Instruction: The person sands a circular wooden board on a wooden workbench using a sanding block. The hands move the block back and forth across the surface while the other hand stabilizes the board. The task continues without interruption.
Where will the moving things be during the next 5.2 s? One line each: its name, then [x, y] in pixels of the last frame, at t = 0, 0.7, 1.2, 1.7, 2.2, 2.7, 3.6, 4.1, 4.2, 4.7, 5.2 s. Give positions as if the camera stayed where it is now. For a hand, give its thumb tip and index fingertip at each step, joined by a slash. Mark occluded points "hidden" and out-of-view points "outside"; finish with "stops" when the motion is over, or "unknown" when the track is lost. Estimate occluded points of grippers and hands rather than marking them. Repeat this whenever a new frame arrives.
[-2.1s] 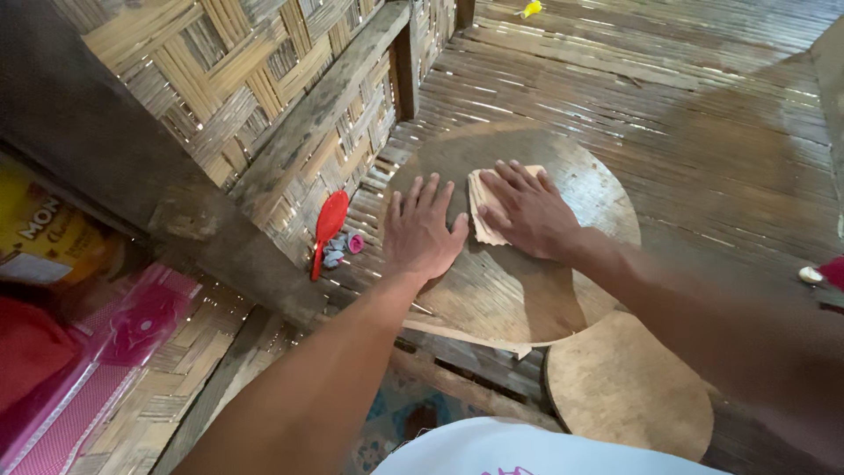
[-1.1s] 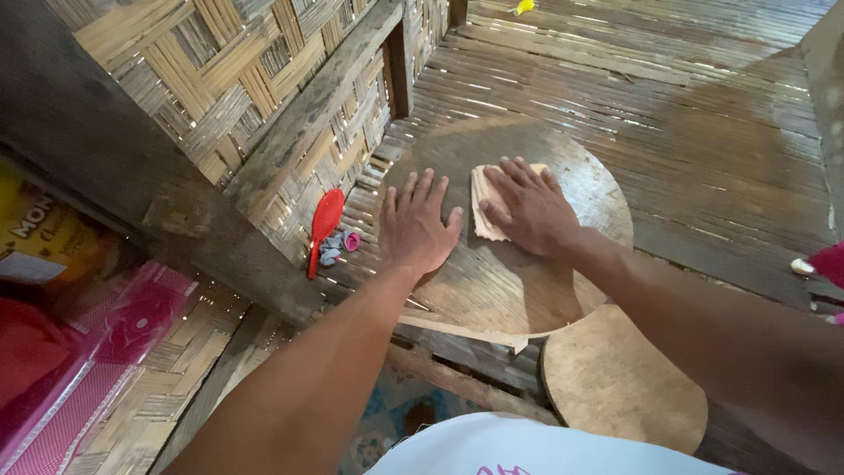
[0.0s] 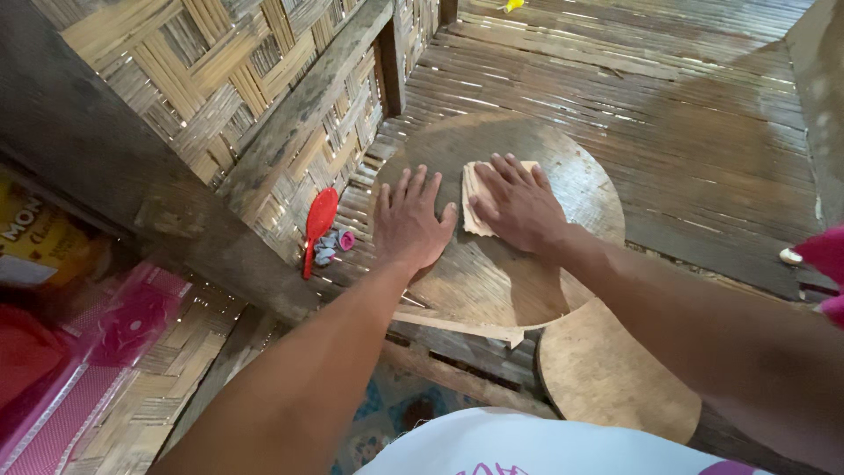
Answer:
folded beige sanding cloth: [500, 198] [503, 224] [498, 200] [502, 224] [500, 206] [496, 223] [494, 201] [511, 202] [509, 197] [498, 199] [505, 200]
right hand: [474, 202]/[481, 164] [479, 231]/[481, 191] [474, 204]/[480, 169] [477, 228]/[480, 190] [474, 209]/[479, 173] [471, 229]/[474, 190] [468, 205]/[474, 168] [485, 205]/[491, 168] [482, 198]/[489, 163] [472, 202]/[478, 166] [479, 202]/[486, 165]

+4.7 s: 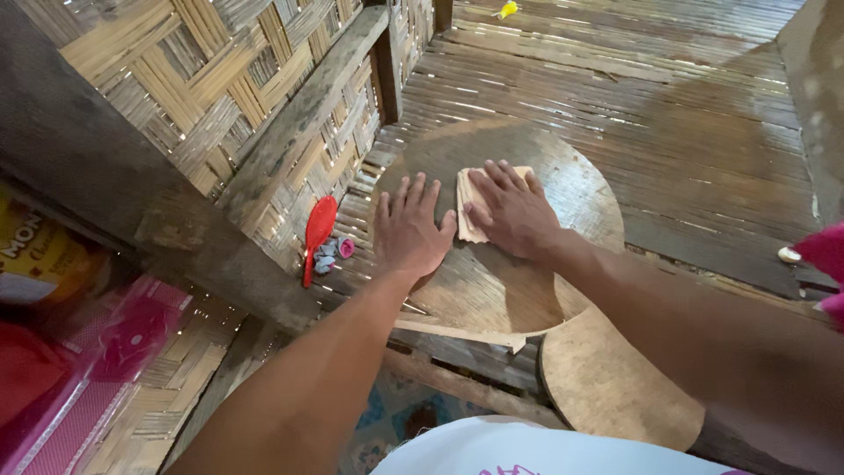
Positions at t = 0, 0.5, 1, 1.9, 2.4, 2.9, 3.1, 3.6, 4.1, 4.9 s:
folded beige sanding cloth: [494, 205] [502, 206] [494, 210] [496, 204] [498, 227] [496, 212] [493, 222] [499, 230] [494, 239] [498, 231]
right hand: [469, 208]/[475, 172] [477, 208]/[482, 172] [468, 215]/[473, 178] [469, 208]/[476, 173] [473, 233]/[475, 193] [470, 216]/[476, 181] [468, 227]/[472, 189] [475, 236]/[479, 195] [471, 245]/[471, 206] [473, 234]/[477, 197]

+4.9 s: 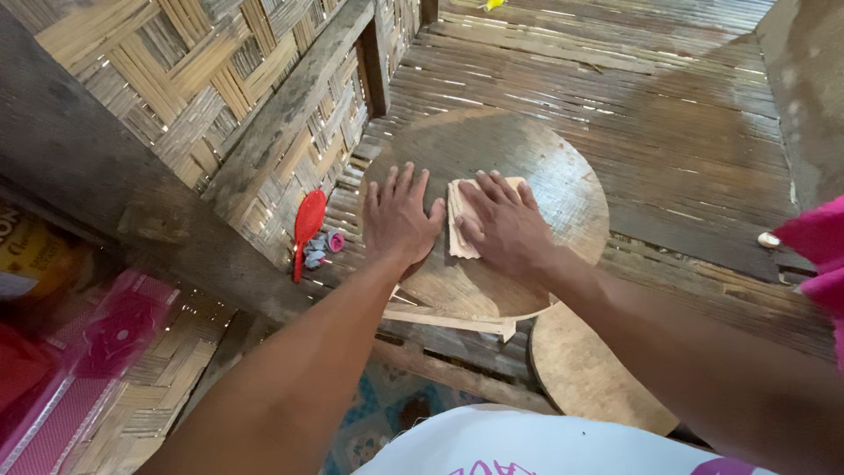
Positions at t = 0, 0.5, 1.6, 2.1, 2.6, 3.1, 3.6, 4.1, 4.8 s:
folded beige sanding cloth: [487, 218] [487, 242] [492, 256] [487, 258] [490, 262] [484, 280] [480, 274] [484, 260] [506, 252]
right hand: [462, 222]/[465, 185] [466, 251]/[464, 210] [471, 264]/[467, 223] [464, 268]/[460, 225] [467, 271]/[464, 230] [463, 291]/[456, 247] [456, 284]/[452, 244] [461, 269]/[458, 227] [481, 260]/[481, 216]

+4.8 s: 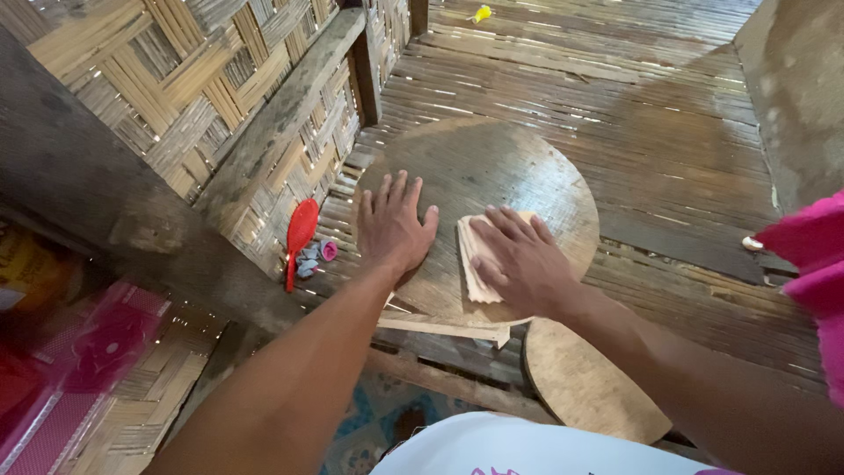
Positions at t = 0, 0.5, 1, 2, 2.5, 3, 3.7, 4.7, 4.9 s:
folded beige sanding cloth: [500, 256] [490, 253] [495, 249] [494, 241] [495, 262] [483, 253] [486, 257] [490, 259] [481, 269]
right hand: [476, 265]/[475, 221] [467, 262]/[465, 220] [472, 260]/[471, 215] [469, 248]/[471, 208] [472, 270]/[471, 228] [458, 260]/[458, 220] [465, 265]/[462, 224] [465, 266]/[465, 225] [458, 279]/[455, 236]

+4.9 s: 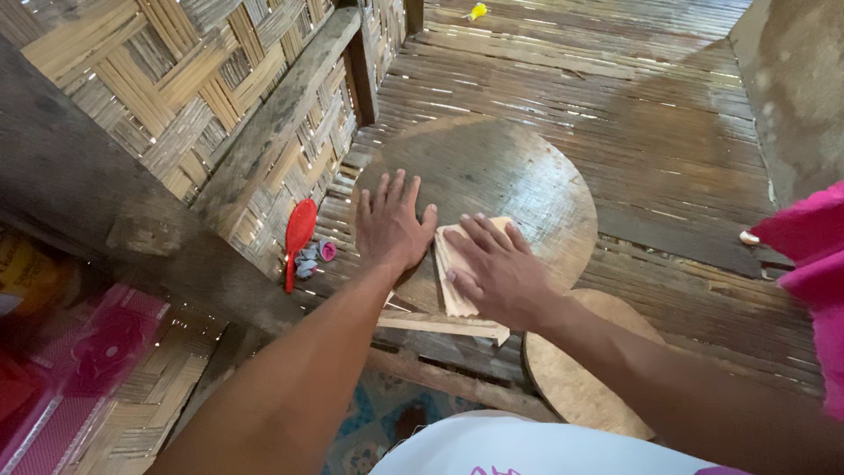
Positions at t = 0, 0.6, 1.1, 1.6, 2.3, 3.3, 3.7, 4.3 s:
folded beige sanding cloth: [477, 267] [494, 267] [493, 266] [492, 253] [506, 262] [510, 250] [497, 251] [515, 240]
right hand: [454, 277]/[450, 234] [470, 274]/[469, 231] [468, 272]/[467, 231] [469, 261]/[470, 219] [481, 267]/[482, 226] [484, 255]/[488, 214] [470, 256]/[474, 216] [490, 242]/[494, 206]

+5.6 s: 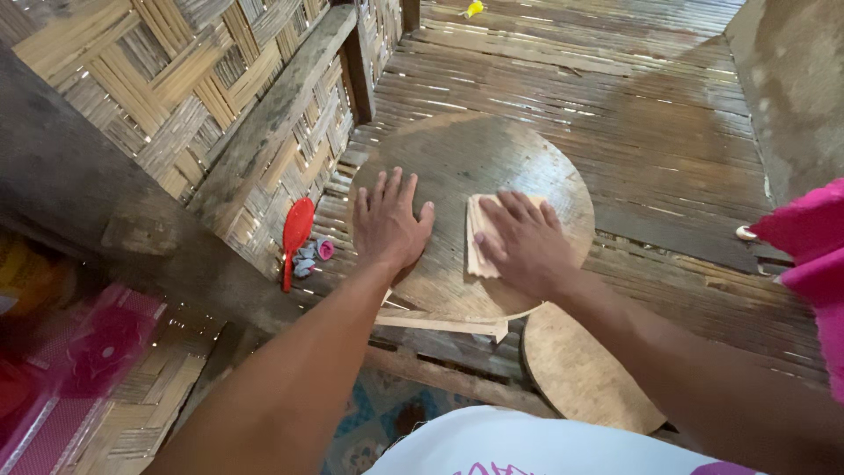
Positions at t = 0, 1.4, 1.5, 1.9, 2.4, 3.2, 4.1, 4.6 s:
folded beige sanding cloth: [508, 235] [524, 240] [529, 236] [520, 218] [525, 244] [515, 225] [517, 217] [529, 244]
right hand: [479, 238]/[485, 201] [498, 241]/[503, 204] [502, 236]/[507, 201] [494, 218]/[502, 184] [499, 247]/[502, 210] [488, 226]/[495, 192] [492, 218]/[499, 183] [504, 245]/[510, 209]

